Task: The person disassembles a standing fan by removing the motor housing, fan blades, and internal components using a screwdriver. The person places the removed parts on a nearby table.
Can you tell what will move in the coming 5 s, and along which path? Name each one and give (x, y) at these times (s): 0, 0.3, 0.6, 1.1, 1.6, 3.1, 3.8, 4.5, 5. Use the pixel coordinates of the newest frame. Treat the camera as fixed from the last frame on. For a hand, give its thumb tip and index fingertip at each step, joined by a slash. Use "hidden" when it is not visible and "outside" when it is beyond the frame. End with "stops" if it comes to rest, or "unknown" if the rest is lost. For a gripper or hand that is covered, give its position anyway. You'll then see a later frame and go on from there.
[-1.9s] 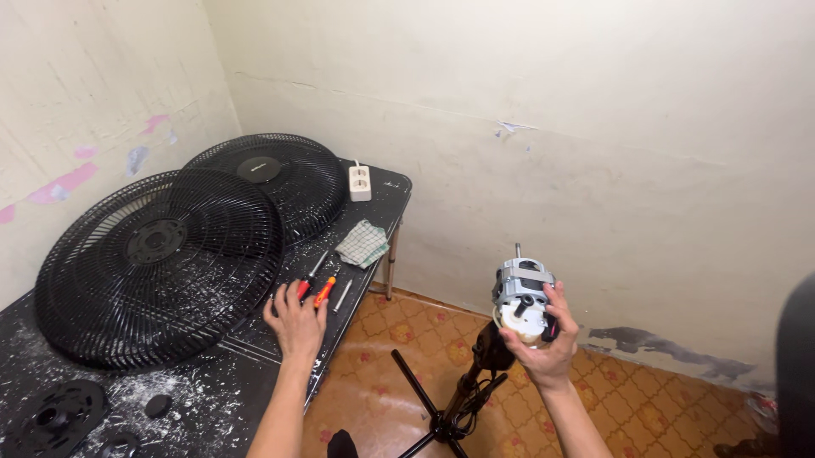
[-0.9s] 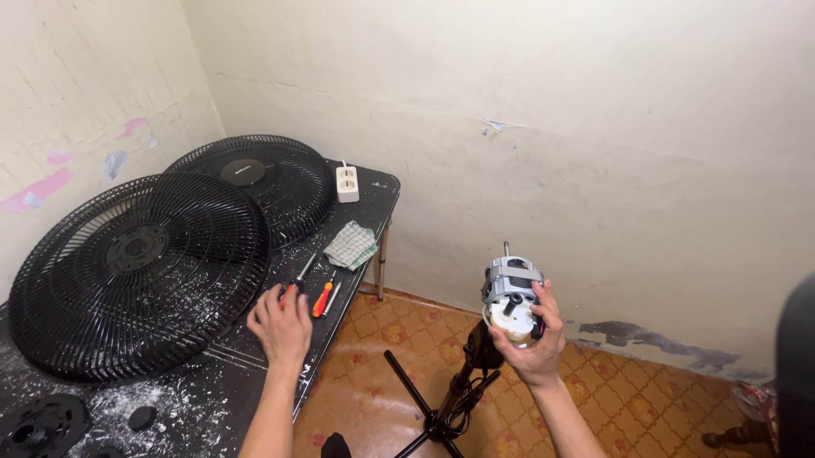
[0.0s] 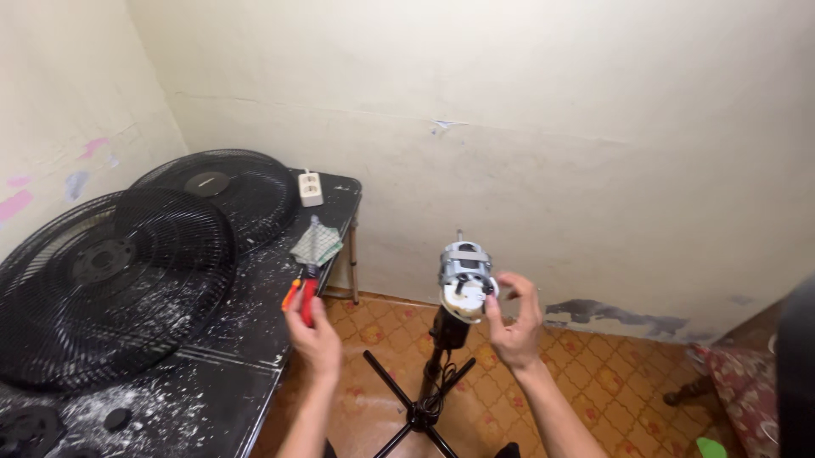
red and black screwdriver: (311, 280) (442, 319) (507, 327) (522, 318) (513, 315) (536, 351) (538, 333) (536, 333) (540, 324)
standing fan with exposed motor: (466, 280) (472, 284) (472, 284) (478, 276) (458, 258) (534, 265) (531, 260) (528, 262) (523, 260)
left hand: (315, 301)/(301, 293) (446, 342)/(436, 327) (470, 366)/(450, 344) (482, 323)/(457, 291) (470, 304)/(449, 279) (520, 310)/(517, 236) (529, 293)/(536, 258) (529, 294)/(536, 260) (523, 292)/(527, 260)
right hand: (491, 297)/(501, 275) (464, 339)/(461, 309) (495, 335)/(486, 329) (516, 330)/(516, 335) (510, 331)/(504, 316) (549, 362)/(525, 344) (555, 345)/(523, 328) (550, 340)/(521, 326) (544, 319)/(533, 296)

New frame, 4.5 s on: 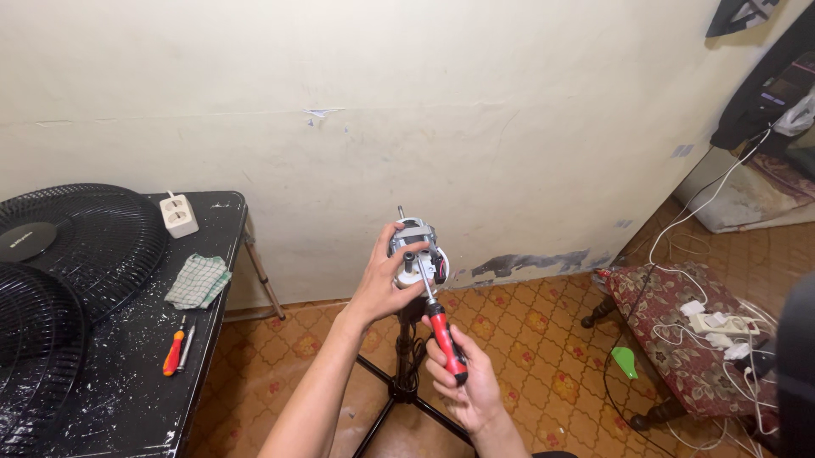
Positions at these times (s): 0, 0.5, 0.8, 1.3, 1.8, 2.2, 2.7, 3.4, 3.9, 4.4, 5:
red and black screwdriver: (439, 326) (441, 317) (445, 305) (448, 296) (441, 315) (428, 272) (467, 320) (461, 332) (449, 338) (440, 339) (441, 322)
standing fan with exposed motor: (415, 254) (412, 252) (410, 251) (411, 252) (413, 250) (411, 251) (418, 256) (388, 244) (356, 257) (380, 270) (379, 270)
left hand: (427, 284)/(425, 247) (421, 283)/(417, 249) (422, 280)/(414, 248) (424, 281)/(414, 250) (420, 280)/(419, 249) (422, 280)/(416, 251) (426, 310)/(370, 246) (407, 294)/(382, 276) (389, 302)/(352, 295) (397, 307)/(330, 254) (384, 298)/(357, 254)
right hand: (455, 329)/(425, 322) (443, 311)/(431, 286) (444, 307)/(433, 280) (457, 325)/(442, 276) (436, 307)/(426, 273) (445, 320)/(430, 263) (461, 335)/(465, 281) (456, 353)/(457, 304) (445, 353)/(440, 313) (442, 353)/(434, 318) (446, 333)/(429, 309)

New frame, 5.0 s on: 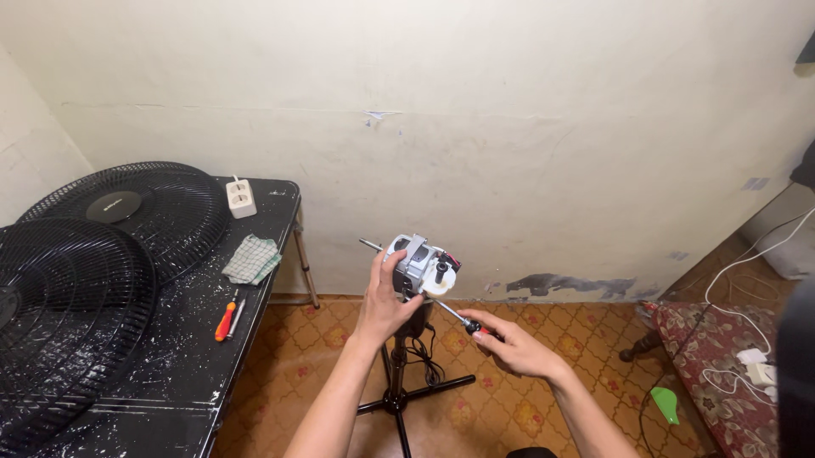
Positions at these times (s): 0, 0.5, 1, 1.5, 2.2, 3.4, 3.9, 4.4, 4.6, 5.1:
right hand: (477, 338)/(462, 313) (475, 332)/(458, 312) (476, 332)/(458, 312) (475, 332)/(459, 311) (476, 333)/(458, 314) (481, 332)/(451, 300) (469, 334)/(452, 299) (464, 331)/(448, 302) (467, 335)/(450, 308) (466, 332)/(450, 310)

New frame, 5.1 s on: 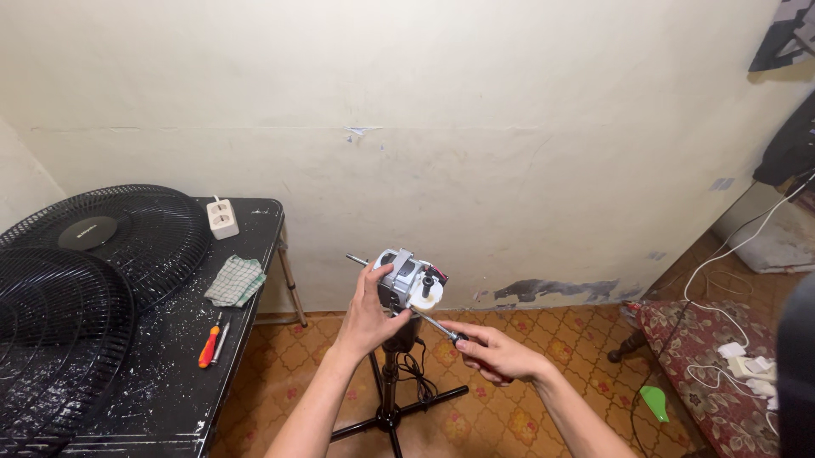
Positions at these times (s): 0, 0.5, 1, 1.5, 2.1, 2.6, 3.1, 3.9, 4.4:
red and black screwdriver: (458, 338) (460, 339) (464, 329) (465, 330) (486, 323) (477, 292) (490, 258) (479, 234) (478, 213)
standing fan with exposed motor: (409, 281) (409, 281) (408, 278) (406, 281) (420, 282) (391, 270) (387, 271) (393, 281) (407, 287)
left hand: (409, 310)/(387, 264) (412, 315)/(395, 263) (409, 309)/(391, 260) (409, 310)/(388, 260) (428, 314)/(423, 260) (436, 275)/(441, 258) (440, 273)/(438, 270) (449, 271)/(442, 266) (417, 263)/(416, 264)
right hand: (457, 345)/(440, 322) (461, 345)/(443, 325) (479, 362)/(440, 316) (470, 356)/(460, 319) (492, 336)/(491, 307) (498, 294)/(505, 277) (503, 249)/(528, 241) (464, 237)/(518, 212) (467, 219)/(520, 184)

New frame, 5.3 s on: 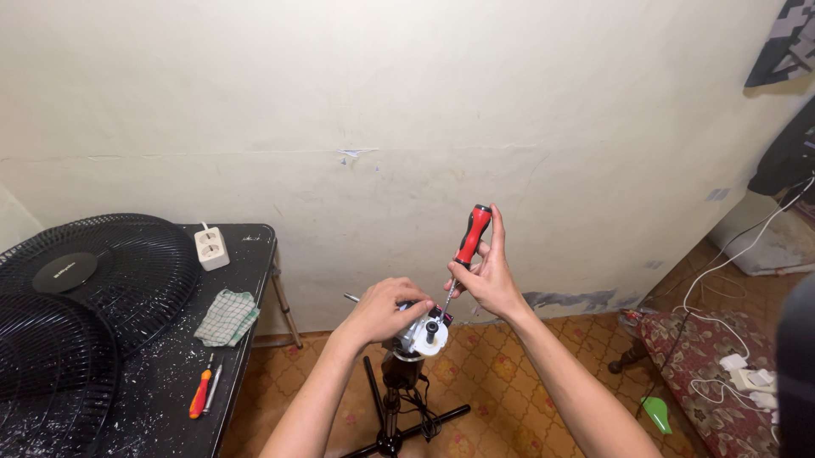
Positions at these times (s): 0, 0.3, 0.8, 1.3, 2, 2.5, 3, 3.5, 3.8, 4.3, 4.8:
red and black screwdriver: (466, 252) (463, 253) (449, 267) (467, 255) (465, 259) (444, 272) (453, 271) stops
left hand: (429, 307)/(428, 305) (429, 308)/(428, 306) (429, 309)/(428, 303) (425, 309)/(429, 305) (425, 312)/(431, 307) (432, 312)/(437, 300) (443, 306)/(445, 305) (445, 310)/(442, 305) (444, 313)/(443, 309) (443, 318)/(438, 312) (443, 320)/(432, 314)
right hand: (454, 265)/(501, 206) (452, 269)/(496, 206) (441, 294)/(468, 226) (452, 274)/(503, 217) (449, 278)/(497, 219) (431, 292)/(465, 240) (452, 259)/(472, 232) (453, 243)/(467, 233) (460, 245)/(454, 229) (454, 263)/(446, 232) (451, 275)/(454, 229)

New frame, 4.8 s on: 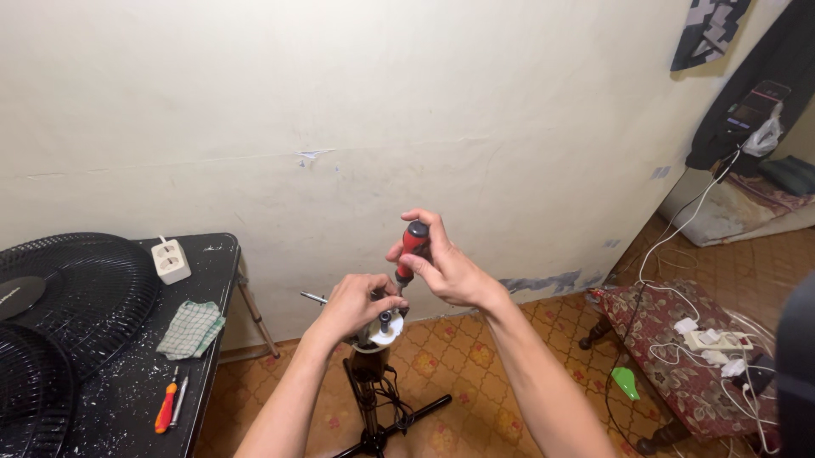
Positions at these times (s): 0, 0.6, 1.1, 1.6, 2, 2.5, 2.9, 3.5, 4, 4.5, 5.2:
red and black screwdriver: (409, 254) (409, 250) (477, 262) (481, 302) (474, 310) (467, 312) (465, 320) (439, 367) (402, 415) (399, 401) (405, 422)
standing fan with exposed motor: (376, 324) (372, 322) (365, 314) (370, 310) (349, 297) (350, 274) (337, 282) (336, 300) (341, 310) stops
left hand: (403, 303)/(393, 299) (385, 292)/(378, 279) (385, 357)/(322, 333) (400, 340)/(340, 320) (373, 332)/(333, 306) (362, 324)/(346, 282) (346, 331)/(348, 303) (344, 348)/(308, 329) (371, 356)/(387, 357) (375, 353)/(386, 350) (354, 384)/(349, 365)
right hand: (404, 258)/(403, 214) (402, 264)/(401, 232) (469, 261)/(477, 255) (487, 289)/(477, 296) (483, 299)/(476, 305) (483, 305)/(470, 303) (488, 315)/(470, 308) (430, 371)/(432, 359) (388, 420)/(391, 407) outside/(392, 379) (409, 431)/(401, 385)

